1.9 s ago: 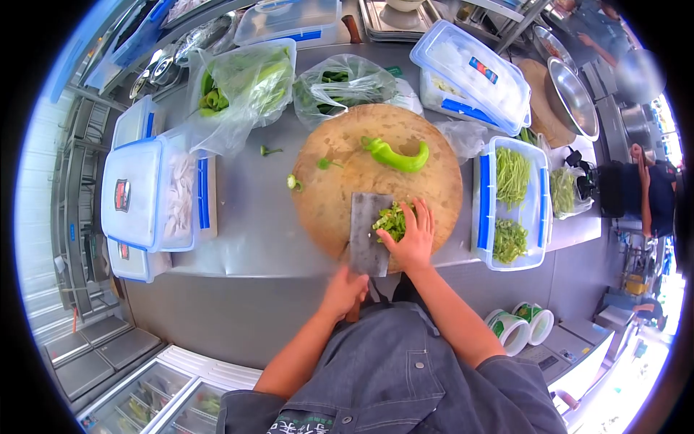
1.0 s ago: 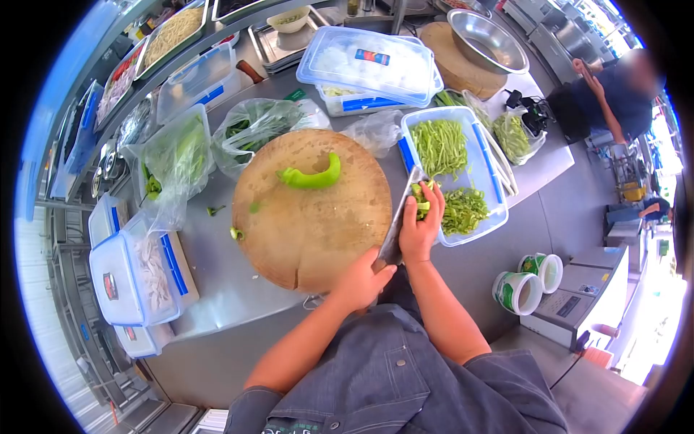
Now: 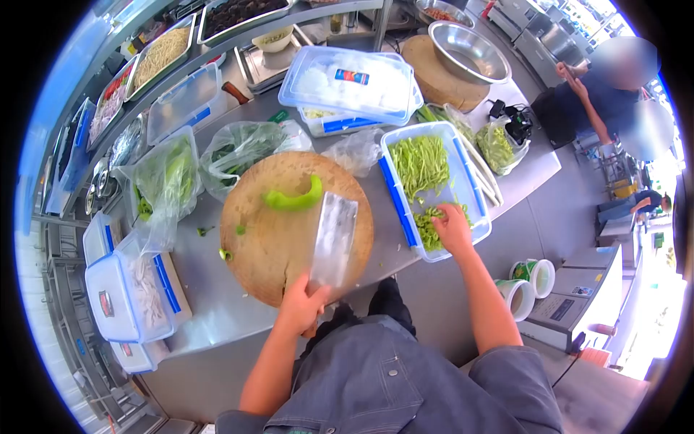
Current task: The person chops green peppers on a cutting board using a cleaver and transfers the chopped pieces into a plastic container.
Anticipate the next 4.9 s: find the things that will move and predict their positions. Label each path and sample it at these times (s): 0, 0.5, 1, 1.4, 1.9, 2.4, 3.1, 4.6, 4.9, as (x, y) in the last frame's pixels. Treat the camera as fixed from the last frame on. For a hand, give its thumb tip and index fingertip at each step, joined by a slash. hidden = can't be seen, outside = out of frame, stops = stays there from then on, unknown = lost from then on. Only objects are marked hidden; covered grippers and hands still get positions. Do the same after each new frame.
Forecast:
steel cleaver: (333, 244) (304, 260) (271, 273) (261, 296) (257, 280) (267, 271) (277, 252) (251, 272) (266, 273)
long green pepper: (297, 200) (297, 200) (297, 200) (292, 196) (300, 238) (303, 239) (308, 234) (310, 242) (311, 247)
green pepper stem cap: hidden hidden hidden hidden hidden (276, 246) (256, 223) (230, 219) (230, 219)
left hand: (327, 289)/(323, 284) (303, 300)/(301, 296) (275, 313)/(275, 311) (274, 334)/(272, 334) (266, 319)/(261, 322) (272, 317)/(265, 315) (283, 295)/(275, 291) (259, 308)/(256, 310) (267, 308)/(265, 308)
right hand: (436, 219)/(439, 209) (424, 222)/(428, 209) (322, 230)/(316, 200) (293, 214)/(283, 191) (297, 252)/(289, 241) (294, 250)/(287, 242) (296, 247)/(289, 238) (322, 254)/(309, 239) (322, 258)/(308, 241)

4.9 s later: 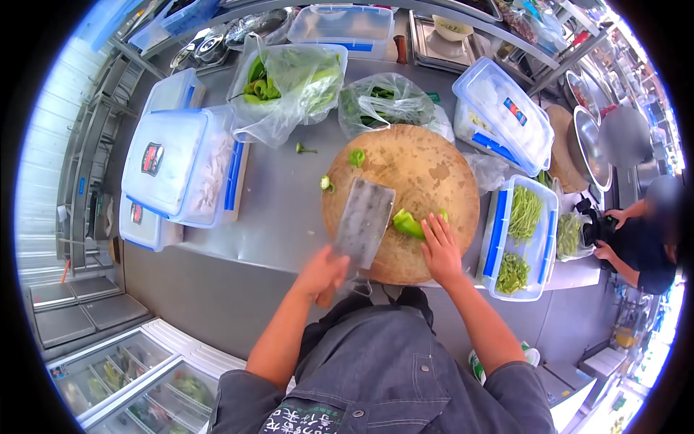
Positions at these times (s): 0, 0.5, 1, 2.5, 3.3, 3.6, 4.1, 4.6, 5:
steel cleaver: (363, 227) (371, 226) (391, 243) (345, 221) (385, 223) (383, 222) (387, 234) stops
left hand: (345, 259)/(341, 258) (353, 257)/(349, 256) (375, 275)/(370, 273) (340, 262)/(335, 262) (369, 264)/(358, 265) (368, 263)/(355, 265) (373, 267)/(362, 264) (374, 273)/(363, 268) (371, 273)/(366, 261)
right hand: (424, 244)/(424, 222) (421, 244)/(424, 219) (419, 243)/(425, 216) (408, 240)/(409, 214) (416, 232)/(415, 223) (414, 233)/(413, 229) (415, 231)/(418, 233) (417, 239)/(417, 239) (416, 239)/(416, 236)

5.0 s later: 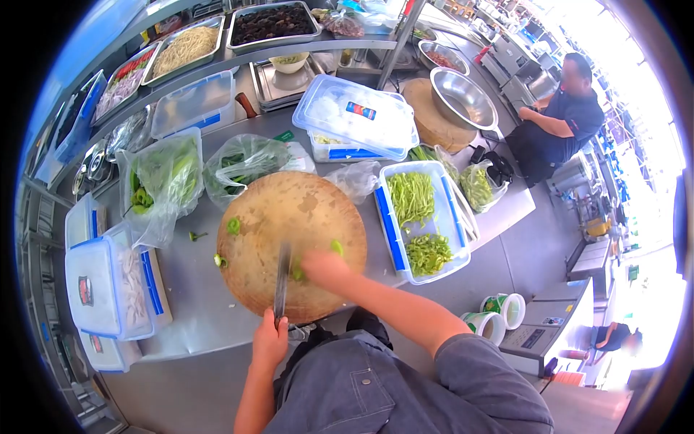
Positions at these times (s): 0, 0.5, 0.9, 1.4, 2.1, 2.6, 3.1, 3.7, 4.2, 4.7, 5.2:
steel cleaver: (282, 284) (280, 283) (282, 274) (293, 272) (285, 273) (285, 271) (285, 273) (293, 278) (298, 282) (297, 283) (304, 282)
left hand: (284, 320)/(276, 312) (282, 319)/(274, 316) (282, 322)/(273, 316) (290, 311)/(281, 311) (283, 315)/(274, 313) (284, 316)/(275, 314) (284, 318)/(275, 318) (290, 324)/(280, 322) (295, 324)/(285, 322) (293, 327)/(284, 325) (301, 323)/(292, 322)

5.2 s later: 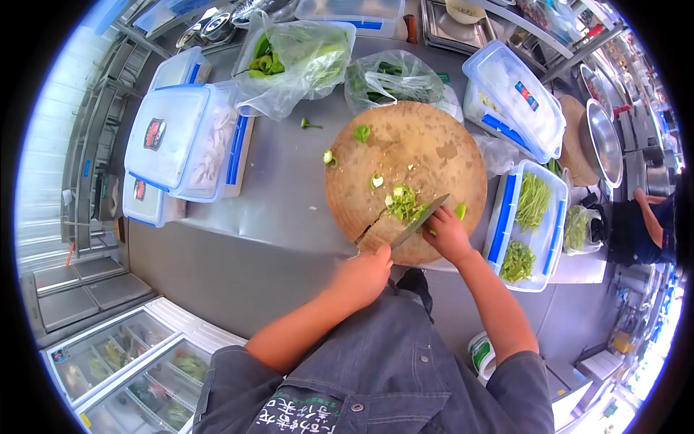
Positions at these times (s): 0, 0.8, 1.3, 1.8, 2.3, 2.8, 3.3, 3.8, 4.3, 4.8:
left hand: (391, 263)/(381, 257) (384, 256)/(374, 251) (392, 261)/(381, 256) (401, 260)/(392, 255) (402, 259)/(390, 253) (402, 259)/(392, 249) (405, 259)/(393, 251) (399, 251)/(389, 245) (393, 251)/(383, 246) (392, 252)/(382, 243)
right hand: (426, 230)/(426, 223) (432, 231)/(430, 226) (433, 232)/(432, 225) (434, 232)/(436, 226) (439, 238)/(436, 227) (437, 238)/(436, 228) (439, 238)/(438, 230) (440, 239)/(441, 231) (442, 238)/(444, 229) (440, 232)/(444, 225)

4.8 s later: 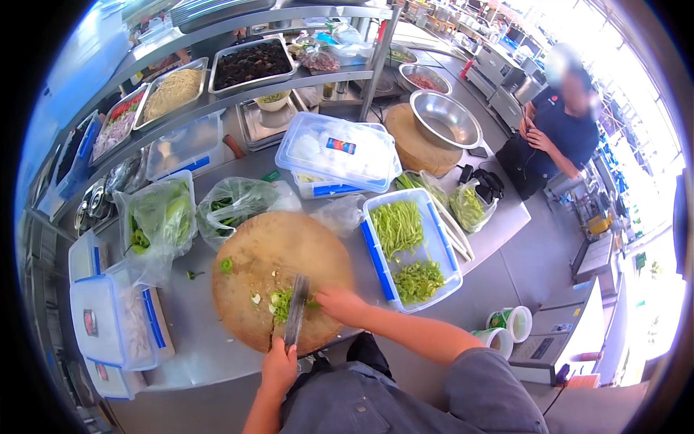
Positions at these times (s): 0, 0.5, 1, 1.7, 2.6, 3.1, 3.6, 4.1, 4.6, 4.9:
steel cleaver: (295, 312) (294, 310) (291, 310) (300, 310) (309, 307) (307, 304) (308, 306) (304, 307) (302, 307) (314, 305)
left hand: (292, 347)/(282, 344) (295, 349)/(286, 351) (290, 344)/(280, 346) (295, 352)/(285, 351) (304, 347)/(296, 347) (303, 343)/(294, 343) (303, 345)/(294, 344) (299, 347)/(290, 346) (299, 348)/(289, 348) (308, 343)/(299, 344)

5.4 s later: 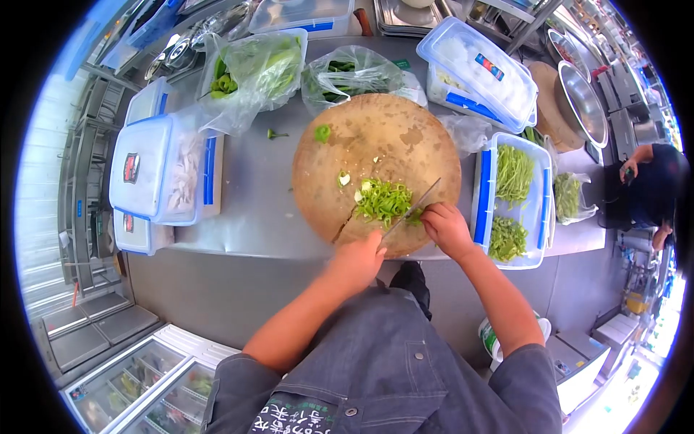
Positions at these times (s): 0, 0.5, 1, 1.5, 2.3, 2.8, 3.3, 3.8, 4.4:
steel cleaver: (410, 210) (416, 216) (408, 210) (412, 211) (400, 216) (394, 217) (397, 217) (401, 224) (404, 218)

